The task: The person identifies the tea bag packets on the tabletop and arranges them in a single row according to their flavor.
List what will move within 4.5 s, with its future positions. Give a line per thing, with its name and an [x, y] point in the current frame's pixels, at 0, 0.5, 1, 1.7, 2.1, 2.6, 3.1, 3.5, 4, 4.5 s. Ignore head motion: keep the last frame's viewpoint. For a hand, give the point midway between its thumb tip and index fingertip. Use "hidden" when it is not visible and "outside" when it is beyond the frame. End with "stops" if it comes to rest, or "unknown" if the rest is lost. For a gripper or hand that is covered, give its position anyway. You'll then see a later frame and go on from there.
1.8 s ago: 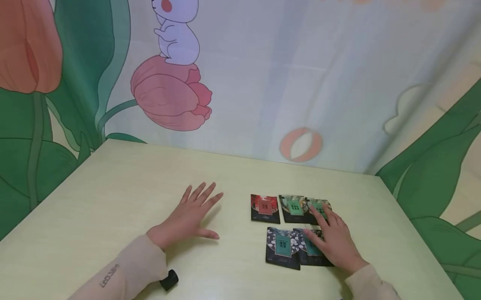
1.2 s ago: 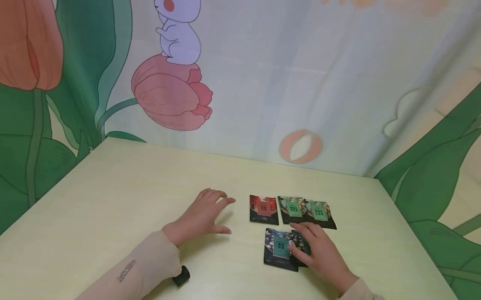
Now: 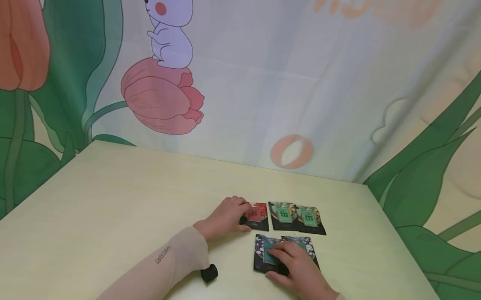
red tea bag packet: [254, 217] [254, 216] [247, 218] [235, 223] [227, 228] [216, 234] [206, 237] [198, 238] [190, 238] [190, 238]
left hand: [250, 216] [252, 215] [245, 217] [234, 222] [225, 227] [214, 233] [205, 235] [196, 238] [188, 239] [189, 239]

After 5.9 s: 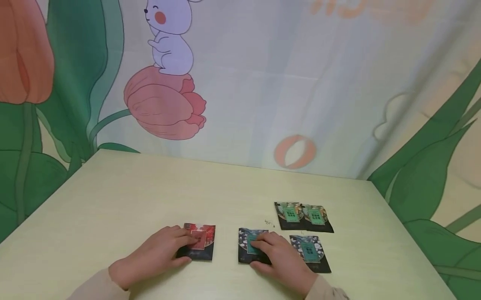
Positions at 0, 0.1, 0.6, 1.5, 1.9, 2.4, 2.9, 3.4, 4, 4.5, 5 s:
blue floral tea bag packet: [254, 247] [253, 247] [244, 246] [232, 244] stops
right hand: [249, 245] [248, 245] [241, 244] [230, 243] [228, 243] [230, 240] [249, 235] [266, 238] [292, 246] [298, 252] [295, 251]

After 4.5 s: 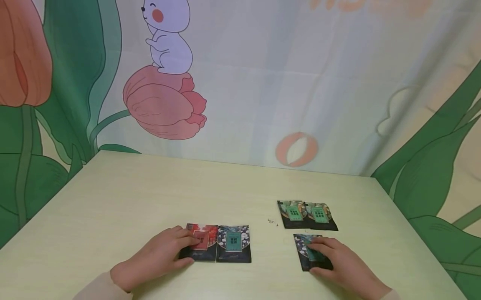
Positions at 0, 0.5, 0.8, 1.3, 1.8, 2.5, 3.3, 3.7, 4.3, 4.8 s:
blue floral tea bag packet: [314, 253] [309, 252] [304, 253] [292, 252] [280, 250] [267, 244] stops
right hand: [303, 251] [299, 251] [295, 251] [283, 249] [272, 246] [259, 241] [257, 239] [263, 230] [279, 215] [285, 215]

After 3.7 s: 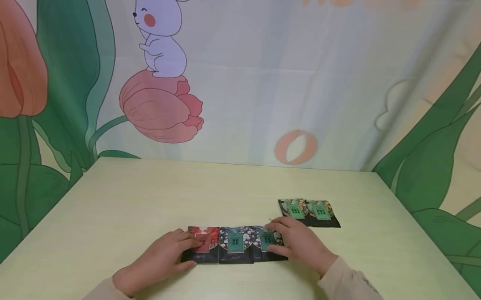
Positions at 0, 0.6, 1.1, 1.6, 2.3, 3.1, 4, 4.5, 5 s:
green tea bag packet: [295, 212] [295, 212] [295, 212] [295, 214] [294, 218] [295, 226] [298, 236] [299, 240] [300, 242]
right hand: [265, 230] [281, 214] [287, 214] [287, 214] [286, 219] [288, 226] [291, 238] [291, 242] [290, 243]

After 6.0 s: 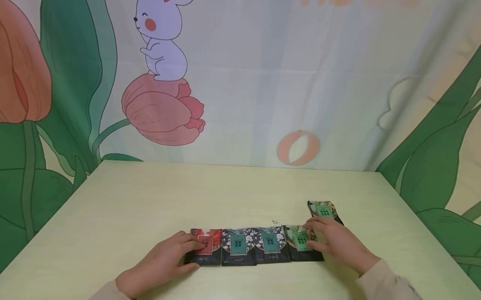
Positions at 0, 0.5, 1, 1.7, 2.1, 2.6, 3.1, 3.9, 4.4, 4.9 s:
green tea bag packet: [325, 214] [325, 214] [325, 215] [325, 214] [325, 215] [326, 216] [328, 221] [330, 227] [331, 232] [332, 236]
right hand: [299, 230] [307, 219] [308, 213] [309, 209] [309, 210] [310, 212] [311, 216] [313, 221] [314, 226] [315, 230]

